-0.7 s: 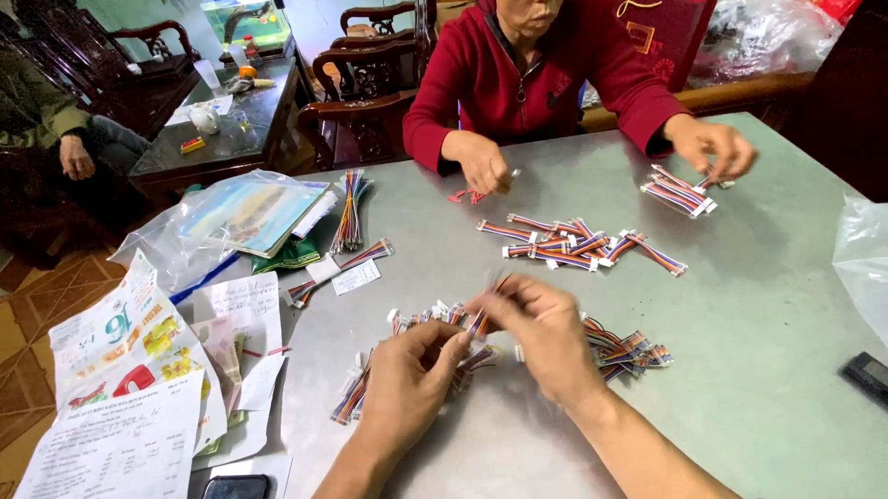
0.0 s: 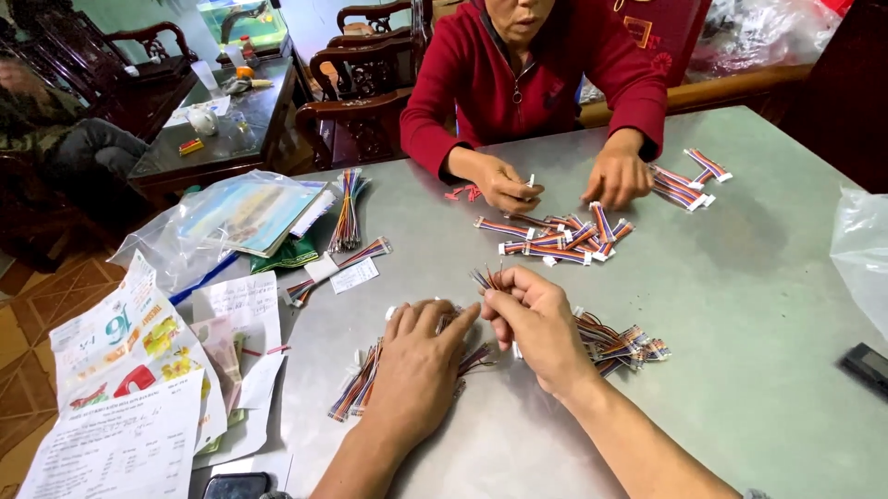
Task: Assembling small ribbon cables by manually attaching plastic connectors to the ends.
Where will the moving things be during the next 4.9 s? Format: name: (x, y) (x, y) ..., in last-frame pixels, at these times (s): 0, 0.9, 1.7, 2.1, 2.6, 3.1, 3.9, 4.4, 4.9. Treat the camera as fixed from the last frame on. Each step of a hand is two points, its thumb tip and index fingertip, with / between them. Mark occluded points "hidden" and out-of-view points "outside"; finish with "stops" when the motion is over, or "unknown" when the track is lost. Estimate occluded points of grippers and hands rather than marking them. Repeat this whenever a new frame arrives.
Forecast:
multicolored ribbon cable: (494, 287) (489, 294) (484, 304) (486, 308) (481, 314) (480, 315) (474, 311) (489, 305) (483, 312)
left hand: (459, 339)/(477, 309) (485, 336)/(452, 336) (442, 314)/(443, 308) (444, 320)/(452, 311) (442, 319)/(453, 304) (442, 318)/(451, 316) (446, 315)/(453, 322) (444, 320)/(447, 309) (441, 320)/(452, 301)
right hand: (488, 294)/(484, 300) (473, 302)/(475, 303) (472, 312)/(480, 322) (469, 321)/(471, 323) (464, 323)/(459, 320) (461, 324)/(459, 325) (466, 319)/(465, 332) (472, 316)/(471, 316) (462, 319)/(458, 323)

